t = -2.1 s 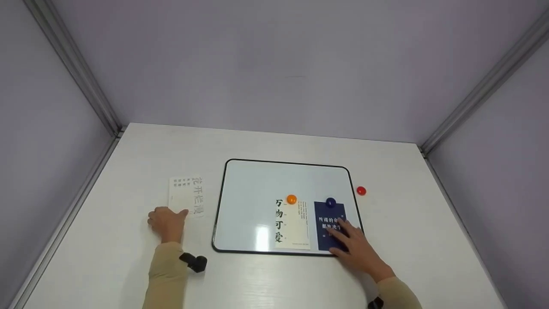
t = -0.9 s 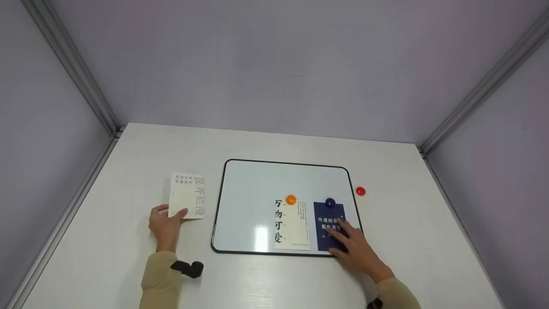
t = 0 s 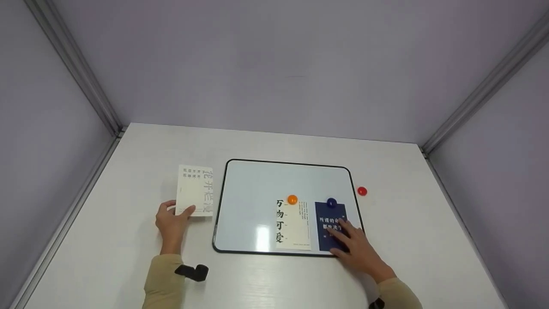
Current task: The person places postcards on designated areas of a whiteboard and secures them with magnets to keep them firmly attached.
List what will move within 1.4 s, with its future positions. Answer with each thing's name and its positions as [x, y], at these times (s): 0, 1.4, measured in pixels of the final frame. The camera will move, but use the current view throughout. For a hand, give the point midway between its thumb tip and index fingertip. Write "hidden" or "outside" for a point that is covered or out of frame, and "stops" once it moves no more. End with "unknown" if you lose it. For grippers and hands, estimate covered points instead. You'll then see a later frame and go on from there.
white postcard with gray characters: [195, 191] [218, 196]
left hand: [187, 203] [213, 207]

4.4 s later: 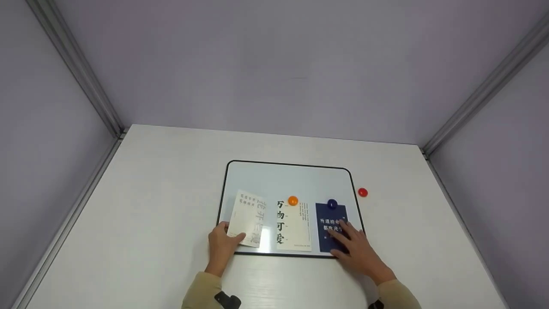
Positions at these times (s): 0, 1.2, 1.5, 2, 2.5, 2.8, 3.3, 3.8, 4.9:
left hand: [241, 228] [239, 229] [243, 231] [246, 232] [245, 232] [245, 230] [249, 227] [257, 237] [258, 240]
right hand: [329, 238] [329, 238] [329, 238] [329, 238] [330, 238] [330, 237] [335, 234] [346, 224] [354, 212]

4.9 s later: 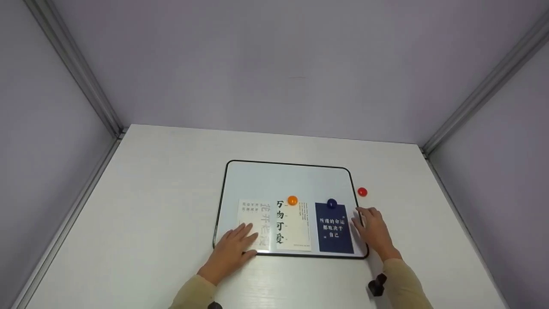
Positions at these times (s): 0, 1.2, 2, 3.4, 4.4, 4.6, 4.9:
right hand: [354, 212] [362, 200] [365, 195] [364, 196] [362, 197] [362, 195] [360, 193]

